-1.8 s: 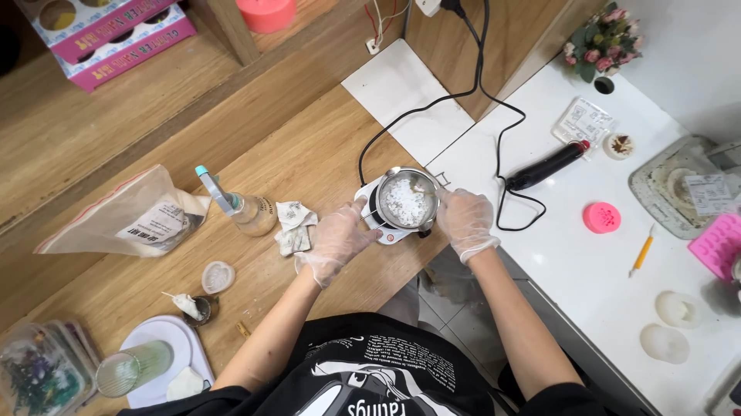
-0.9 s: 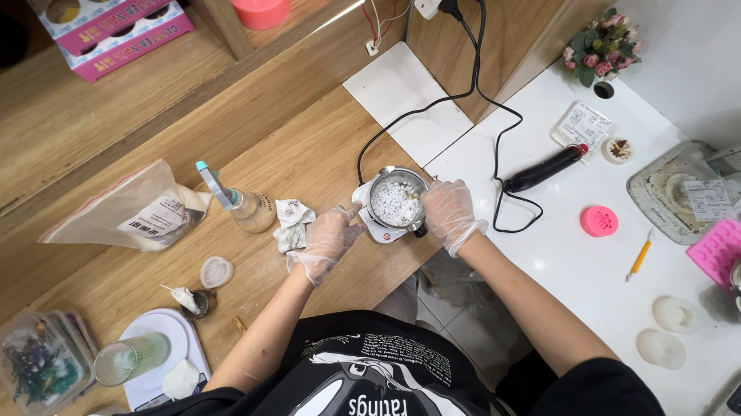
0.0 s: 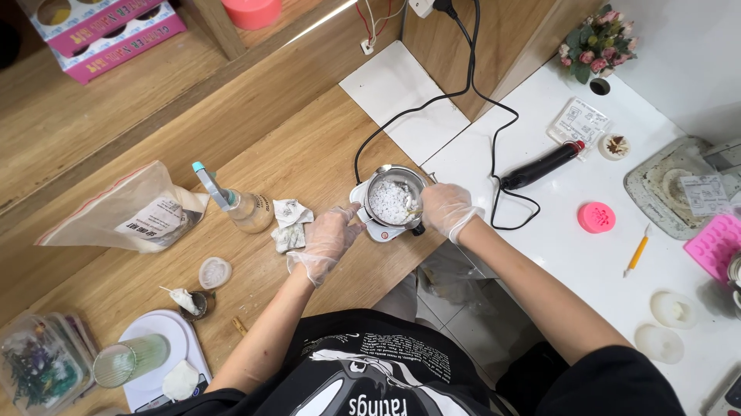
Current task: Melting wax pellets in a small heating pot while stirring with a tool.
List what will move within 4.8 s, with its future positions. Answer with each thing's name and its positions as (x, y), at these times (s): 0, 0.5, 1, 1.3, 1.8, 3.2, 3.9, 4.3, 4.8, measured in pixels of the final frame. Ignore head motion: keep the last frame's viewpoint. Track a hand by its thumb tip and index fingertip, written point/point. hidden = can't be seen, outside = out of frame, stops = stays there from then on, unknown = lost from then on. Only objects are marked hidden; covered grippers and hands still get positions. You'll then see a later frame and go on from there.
small gold stirring spoon: (415, 207) (409, 193) (401, 194) (402, 210) (413, 194) (408, 211) (394, 210) (414, 210) (412, 213)
left hand: (364, 227)/(358, 205) (366, 228)/(359, 205) (365, 229)/(358, 206) (365, 227)/(358, 204) (320, 252)/(291, 226) (323, 292)/(302, 265) stops
right hand: (431, 218)/(427, 213) (422, 204)/(421, 200) (411, 207)/(411, 209) (418, 218)/(417, 217) (430, 201)/(432, 196) (416, 218)/(413, 209) (415, 215)/(407, 209) (425, 208)/(423, 200) (421, 212)/(417, 203)

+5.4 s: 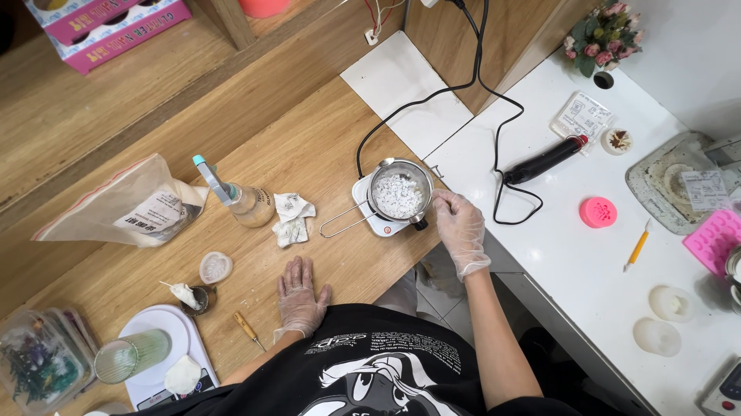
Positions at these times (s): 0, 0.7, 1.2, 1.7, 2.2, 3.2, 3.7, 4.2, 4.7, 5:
small gold stirring spoon: (426, 205) (401, 204) (393, 190) (387, 188) (385, 191) (392, 193) (402, 182) (407, 177) (401, 184) (406, 166)
left hand: (328, 286)/(306, 259) (401, 212)/(405, 228) (381, 196)/(375, 205) (372, 195)/(363, 200) (368, 191)/(364, 194) (375, 189)/(374, 192) (401, 191)/(399, 176) (366, 211)/(358, 191) (358, 214)/(358, 187) (361, 213)/(360, 187)
right hand: (439, 201)/(435, 196) (405, 238)/(400, 211) (449, 239)/(450, 232) (425, 208)/(418, 219) (421, 209)/(415, 219) (426, 212)/(434, 215) (409, 192)/(410, 191) (413, 179)/(405, 175) (409, 188)/(399, 186) (419, 169)/(411, 167)

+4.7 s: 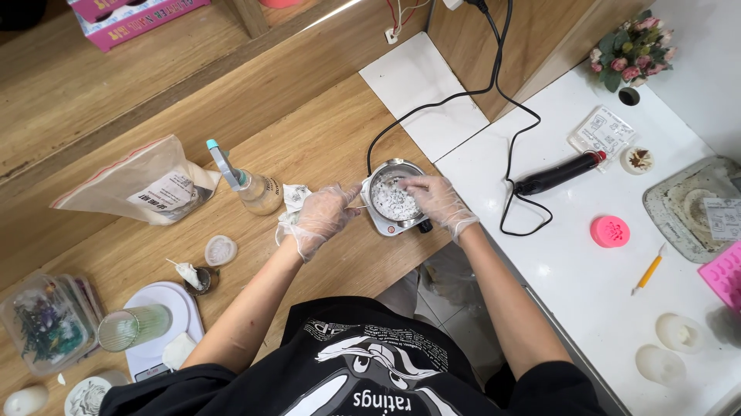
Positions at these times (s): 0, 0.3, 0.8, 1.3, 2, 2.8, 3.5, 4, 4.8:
small gold stirring spoon: (402, 186) (409, 168) (402, 188) (405, 199) (416, 186) (414, 183) (419, 175) (403, 177) (408, 175)
right hand: (409, 191)/(400, 188) (422, 172)/(415, 169) (405, 179)/(399, 180) (410, 187)/(406, 197) (408, 183)/(402, 191) (424, 182)/(426, 182) (424, 178)/(425, 182) (398, 181)/(398, 183) (406, 180)/(401, 183)

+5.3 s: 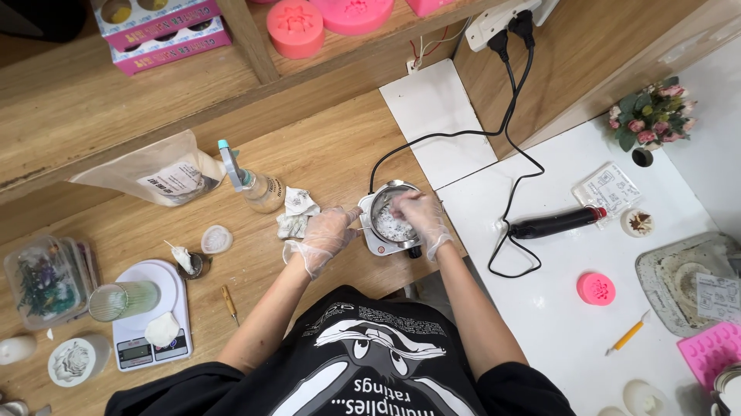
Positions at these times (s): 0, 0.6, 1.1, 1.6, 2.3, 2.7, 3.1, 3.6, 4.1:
small gold stirring spoon: (402, 202) (404, 203) (413, 197) (412, 193) (416, 222) (414, 214) (413, 211) (399, 226) (404, 224)
right hand: (394, 205)/(393, 207) (396, 205)/(393, 205) (405, 195)/(404, 193) (401, 194)/(400, 194) (411, 218)/(410, 221) (411, 214)/(408, 212) (422, 211)/(421, 209) (414, 228)/(412, 223) (422, 225)/(416, 223)

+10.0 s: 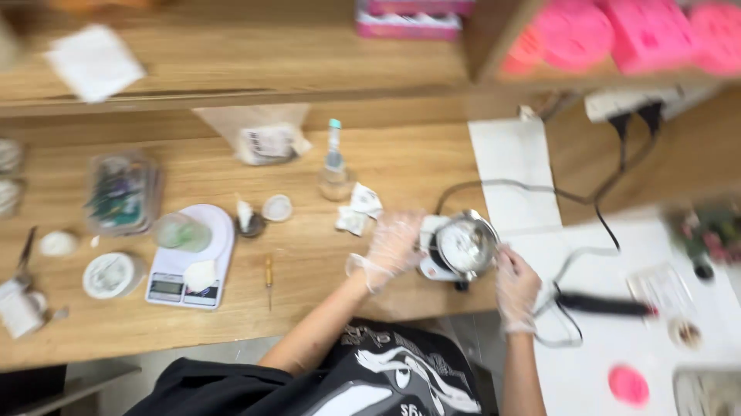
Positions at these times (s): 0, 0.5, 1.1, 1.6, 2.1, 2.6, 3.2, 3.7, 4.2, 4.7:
small gold stirring spoon: (489, 243) (503, 264) (479, 250) (464, 256) (463, 260) (471, 263) (479, 241) (471, 241) (464, 248) (462, 255)
small steel melting pot with wire handle: (465, 244) (479, 252) (473, 246) (469, 244) stops
left hand: (423, 257)/(422, 214) (426, 256)/(437, 229) (424, 257)/(429, 232) (419, 257)/(424, 230) stops
right hand: (502, 257)/(502, 250) (515, 272)/(507, 265) (496, 262)/(487, 257) (478, 267)/(472, 261) (481, 270)/(473, 263) (490, 266)/(484, 264) (496, 255)/(490, 257) (489, 253)/(483, 251) (483, 256)/(477, 256) (481, 261)/(472, 257)

